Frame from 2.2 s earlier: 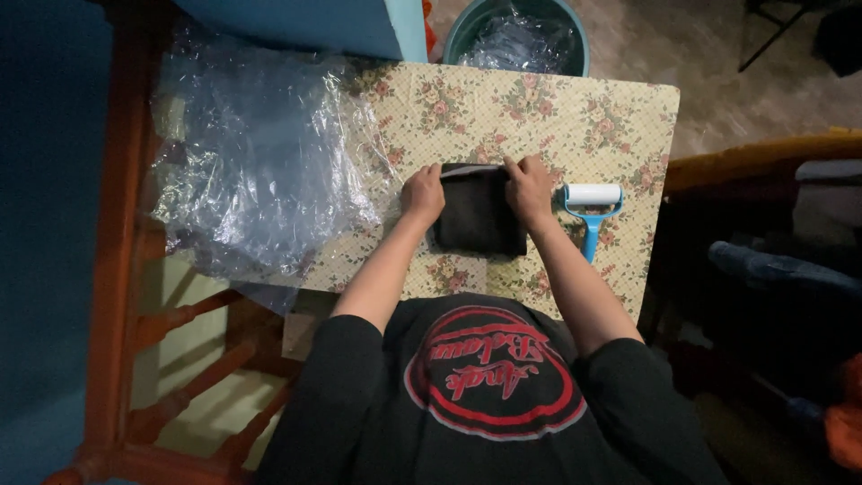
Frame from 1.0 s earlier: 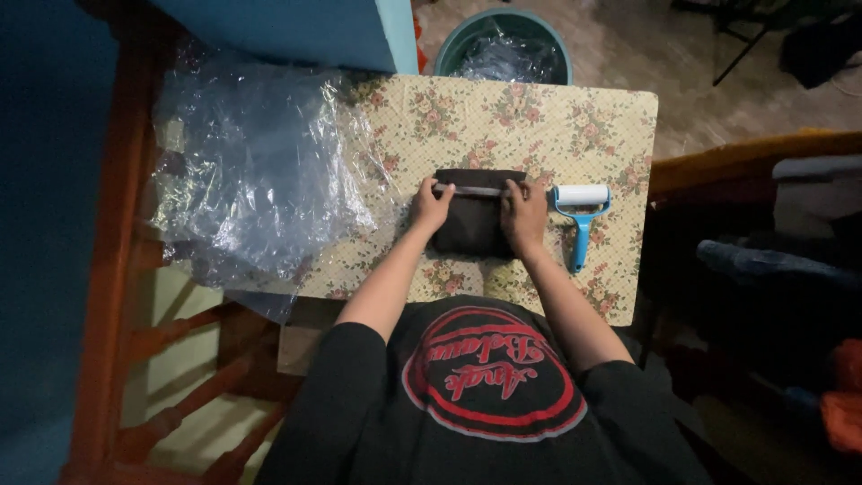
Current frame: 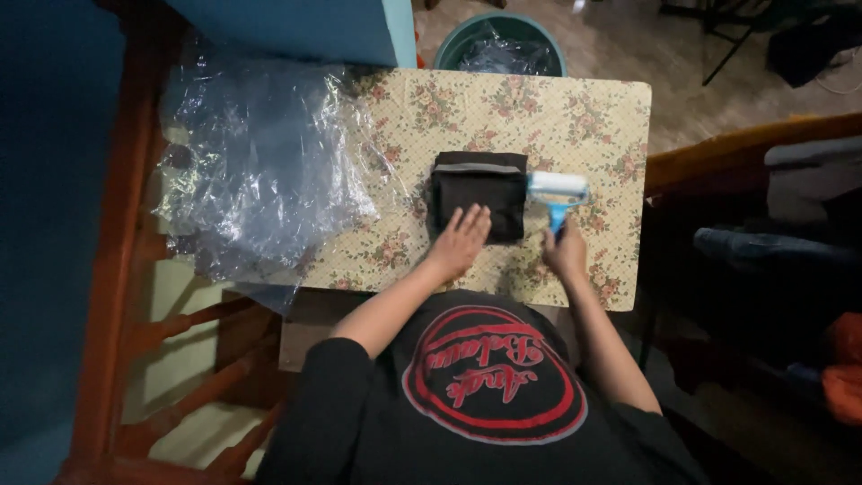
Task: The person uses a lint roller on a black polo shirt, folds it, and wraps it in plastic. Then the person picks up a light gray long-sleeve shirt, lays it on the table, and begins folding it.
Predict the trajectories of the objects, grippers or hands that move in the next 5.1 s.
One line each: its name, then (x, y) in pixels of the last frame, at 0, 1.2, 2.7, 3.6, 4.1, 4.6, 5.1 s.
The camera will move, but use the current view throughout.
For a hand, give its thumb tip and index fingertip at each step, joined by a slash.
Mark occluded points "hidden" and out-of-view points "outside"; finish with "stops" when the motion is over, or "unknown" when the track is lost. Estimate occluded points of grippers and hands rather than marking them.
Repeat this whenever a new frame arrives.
blue lint roller: (558, 201) (472, 200) (565, 218) stops
clear plastic bag: hidden hidden (272, 188) (343, 175) (492, 165) (483, 169) (454, 176)
left hand: (477, 248)/(489, 224) (470, 278)/(472, 256) (295, 272)/(283, 268) (351, 249)/(348, 248) (468, 233)/(471, 248) (482, 226)/(487, 179) (423, 194)/(417, 204)
right hand: (544, 235)/(562, 218) (470, 226)/(480, 220) (301, 223)/(297, 217) (405, 220)/(405, 219) (552, 229)/(556, 229) (535, 229)/(531, 229) (515, 210)/(529, 179)

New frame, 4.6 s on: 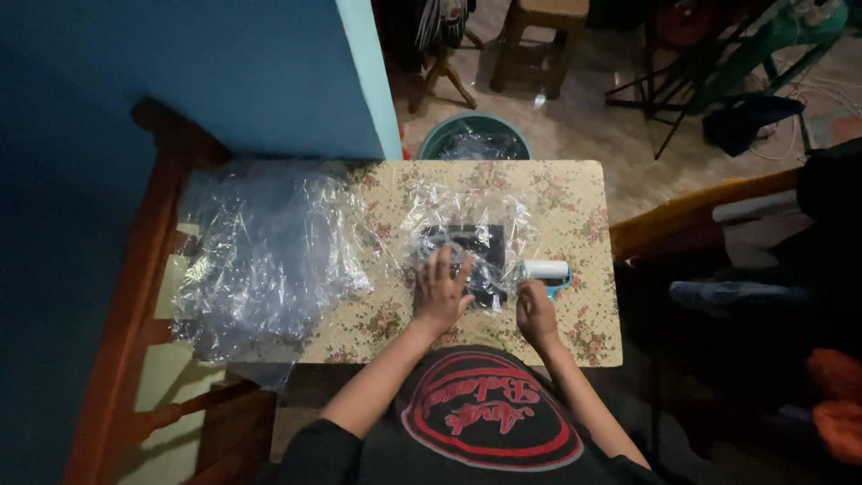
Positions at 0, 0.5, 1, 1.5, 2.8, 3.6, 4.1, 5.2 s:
folded black polo shirt: (466, 261) (462, 268) (463, 264) (459, 263) (483, 309) (489, 254) (465, 235) (439, 248)
clear plastic bag: (469, 242) (443, 250) (418, 244) (435, 244) (461, 231) (524, 231) (484, 245) (466, 251)
left hand: (472, 293)/(472, 251) (417, 267)/(411, 278) (384, 277)/(386, 278) (410, 269)/(406, 277) (435, 230)/(434, 217) (532, 293)/(548, 269) (530, 321)/(539, 315) (427, 291)/(412, 292)
right hand: (521, 293)/(517, 293) (500, 277)/(510, 249) (450, 313)/(471, 250) (478, 280)/(501, 263) (508, 310)/(506, 297) (522, 294)/(523, 274) (485, 249)/(491, 246) (492, 326)/(494, 323)

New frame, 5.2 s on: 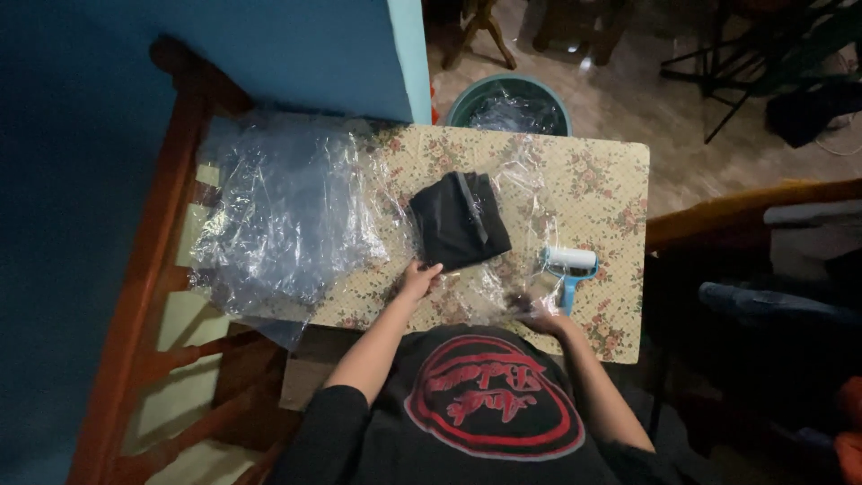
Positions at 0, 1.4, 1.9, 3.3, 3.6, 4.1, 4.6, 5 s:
folded black polo shirt: (459, 221) (439, 240) (450, 236) (449, 244) (451, 245) (455, 245) stops
clear plastic bag: (488, 229) (466, 241) (480, 226) (477, 220) (480, 226) (484, 230) (480, 226) (483, 238)
left hand: (443, 265)/(427, 263) (384, 237)/(398, 219) (401, 228)/(408, 226) (392, 204)/(405, 215) (403, 208)/(416, 223) (411, 212)/(407, 200) (390, 214)/(384, 179) (446, 272)/(442, 236)
right hand: (505, 311)/(508, 307) (550, 210)/(540, 193) (557, 229)/(552, 233) (570, 198)/(558, 208) (565, 205)/(557, 214) (567, 211)/(569, 213) (569, 225)/(574, 213) (545, 230)/(554, 214)

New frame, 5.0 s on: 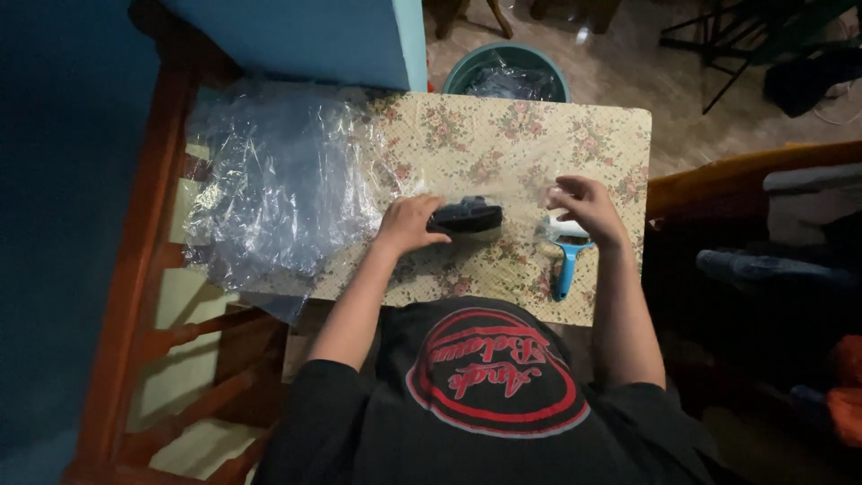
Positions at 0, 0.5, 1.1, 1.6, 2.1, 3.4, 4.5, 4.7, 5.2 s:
folded black polo shirt: (462, 217) (465, 208) (475, 230) (475, 232) (474, 229) (472, 241) (477, 253) stops
clear plastic bag: (485, 206) (486, 193) (476, 210) (476, 212) (475, 210) (471, 218) (477, 235) (478, 237) (477, 252)
left hand: (447, 242)/(443, 205) (431, 231)/(432, 218) (444, 247)/(434, 244) (459, 241)/(438, 206) (472, 235)/(464, 201) (449, 187)/(452, 188) (444, 201)/(434, 189) (443, 205)/(418, 181) (444, 216)/(448, 215)
right hand: (549, 195)/(557, 179) (577, 188)/(598, 169) (504, 235)/(520, 225) (486, 237)/(521, 205) (472, 231)/(498, 197) (511, 203)/(515, 201) (512, 194)/(512, 201) (511, 200)/(516, 205) (519, 226)/(517, 204)

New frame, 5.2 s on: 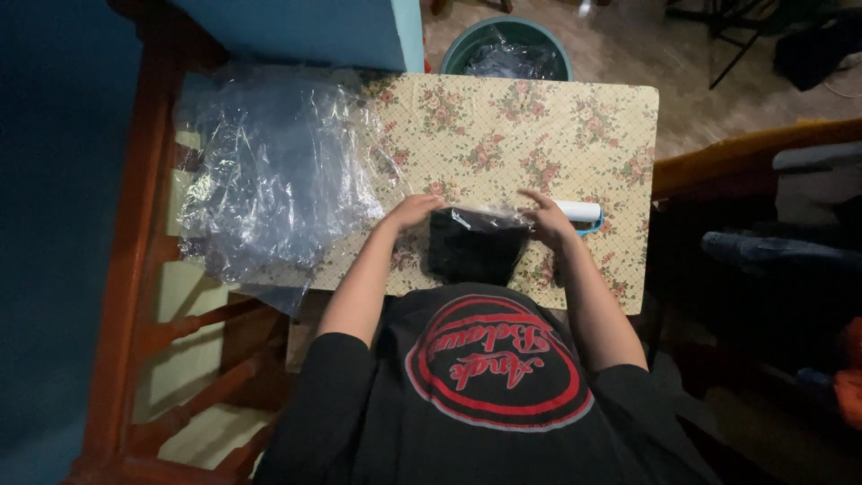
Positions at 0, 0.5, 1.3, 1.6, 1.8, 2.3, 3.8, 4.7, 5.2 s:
folded black polo shirt: (477, 244) (474, 242) (472, 204) (473, 209) (473, 212) (474, 219) (472, 213) (464, 203) (469, 207)
clear plastic bag: (477, 240) (474, 239) (472, 204) (473, 209) (473, 212) (474, 219) (472, 213) (464, 203) (469, 207)
left hand: (443, 203)/(447, 202) (451, 226)/(435, 214) (464, 211)/(452, 173) (465, 211)/(454, 174) (465, 211)/(454, 173) (465, 211)/(453, 174) (470, 209)/(458, 174) (460, 229)/(432, 207) (464, 214)/(453, 179)
right hand: (519, 213)/(517, 189) (501, 239)/(509, 230) (464, 210)/(491, 169) (468, 209)/(491, 172) (467, 209)/(490, 172) (466, 208)/(490, 172) (470, 206)/(491, 173) (490, 207)/(507, 194) (462, 206)/(484, 170)

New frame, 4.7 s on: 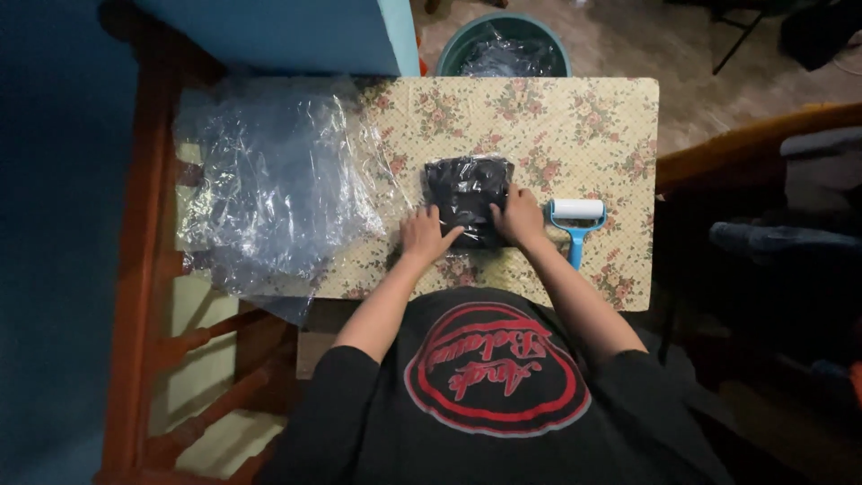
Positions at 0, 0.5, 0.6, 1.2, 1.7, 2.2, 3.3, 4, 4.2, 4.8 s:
folded black polo shirt: (467, 202) (473, 205) (473, 208) (475, 210) (473, 208) (489, 187) (512, 60) (512, 60) (512, 60) hidden
clear plastic bag: (467, 202) (473, 205) (473, 208) (475, 210) (473, 208) (489, 187) (512, 60) (512, 60) (512, 60) hidden
left hand: (463, 230)/(434, 208) (467, 215)/(455, 180) (467, 214)/(455, 179) (465, 211)/(457, 179) (446, 211)/(433, 207) (456, 178)/(446, 171) (467, 202)/(467, 179) (461, 254)/(455, 223) (489, 247)/(480, 227) (645, 315)/(653, 295)
right hand: (492, 206)/(510, 192) (464, 206)/(485, 169) (463, 207)/(485, 170) (472, 201)/(489, 170) (490, 210)/(517, 198) (510, 176)/(526, 168) (490, 206)/(481, 187) (494, 275)/(503, 261) (540, 317)/(548, 306) (594, 369)/(603, 362)

